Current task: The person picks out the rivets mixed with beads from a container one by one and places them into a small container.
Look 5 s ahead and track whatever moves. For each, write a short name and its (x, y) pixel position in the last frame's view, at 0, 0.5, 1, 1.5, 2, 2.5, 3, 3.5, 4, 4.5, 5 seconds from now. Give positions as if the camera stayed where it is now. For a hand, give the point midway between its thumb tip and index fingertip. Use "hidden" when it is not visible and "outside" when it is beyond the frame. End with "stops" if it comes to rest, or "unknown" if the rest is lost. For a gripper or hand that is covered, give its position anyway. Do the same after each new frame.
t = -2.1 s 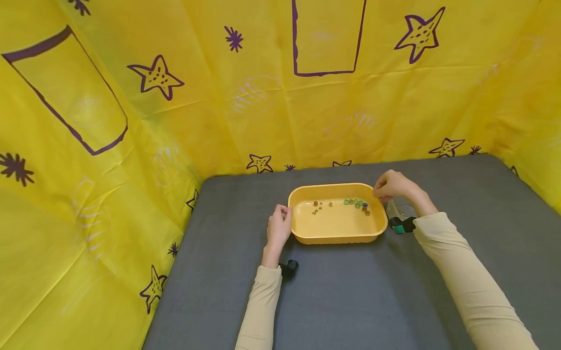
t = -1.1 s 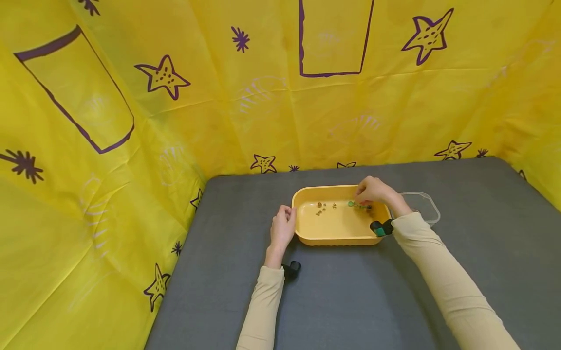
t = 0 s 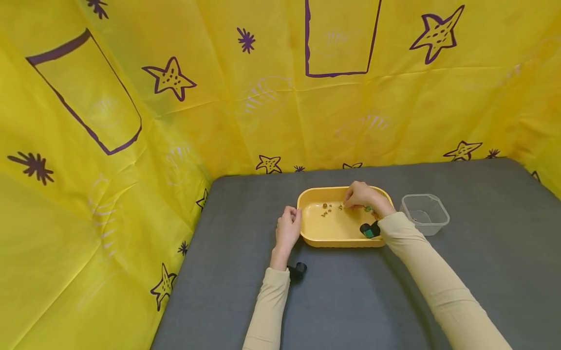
small metal rivet: (340, 208) (340, 208) (340, 208) (342, 212) (342, 212) (342, 213) (350, 207) (363, 200) (377, 199) (390, 199) (404, 200)
right hand: (344, 206) (339, 210) (338, 210) (342, 212) (344, 211) (346, 212) (355, 204) (369, 197) (381, 198) (391, 199) (405, 200)

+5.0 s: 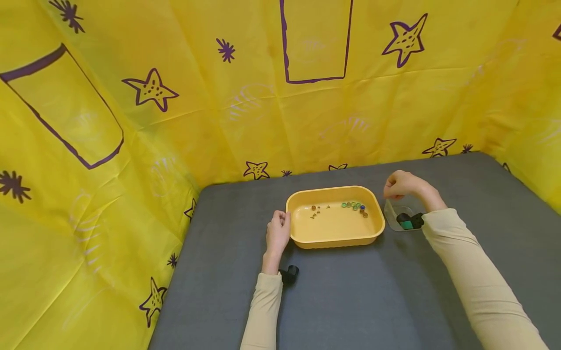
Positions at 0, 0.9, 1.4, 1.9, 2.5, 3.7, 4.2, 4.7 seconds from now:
right hand: (387, 197) (397, 199) (390, 197) (373, 196) (354, 200) (328, 206) (330, 204) (325, 209)

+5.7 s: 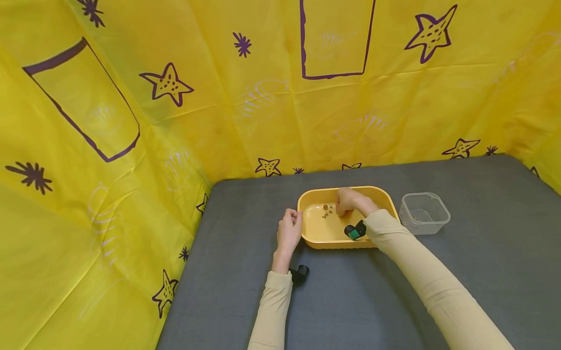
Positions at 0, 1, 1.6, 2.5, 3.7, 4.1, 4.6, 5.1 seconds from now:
small metal rivet: (339, 213) (342, 212) (352, 204) (380, 197) (414, 197) (413, 198) hidden hidden
right hand: (341, 213) (342, 211) (353, 204) (380, 197) (415, 199) (414, 198) (401, 196) (386, 197)

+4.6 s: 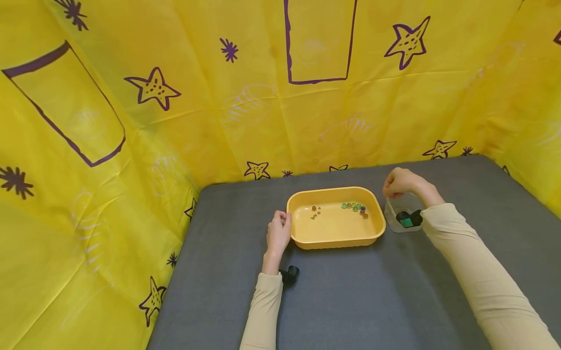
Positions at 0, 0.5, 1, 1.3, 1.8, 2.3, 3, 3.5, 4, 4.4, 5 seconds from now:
right hand: (385, 195) (370, 197) (360, 199) (349, 202) (337, 205) (327, 207) (319, 210) (317, 213) (316, 213) (317, 213) (321, 209)

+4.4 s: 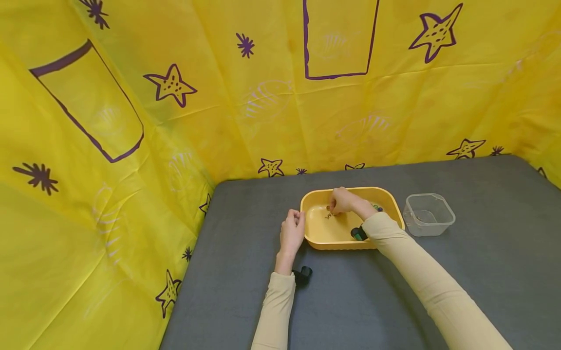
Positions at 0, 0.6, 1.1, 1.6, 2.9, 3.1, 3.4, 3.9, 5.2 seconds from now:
small metal rivet: (333, 213) (338, 209) (345, 206) (355, 203) (385, 199) (389, 197) (396, 196) (407, 196) (421, 196)
right hand: (332, 213) (336, 209) (344, 205) (354, 203) (384, 199) (387, 198) (394, 196) (407, 196) (421, 199)

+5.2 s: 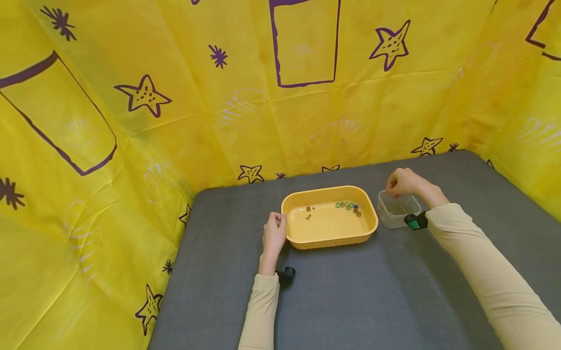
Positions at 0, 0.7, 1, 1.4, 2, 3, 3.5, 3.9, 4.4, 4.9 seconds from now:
right hand: (389, 194) (379, 193) (373, 193) (363, 194) (348, 197) (327, 203) (320, 205) (313, 209) (309, 211) (307, 214)

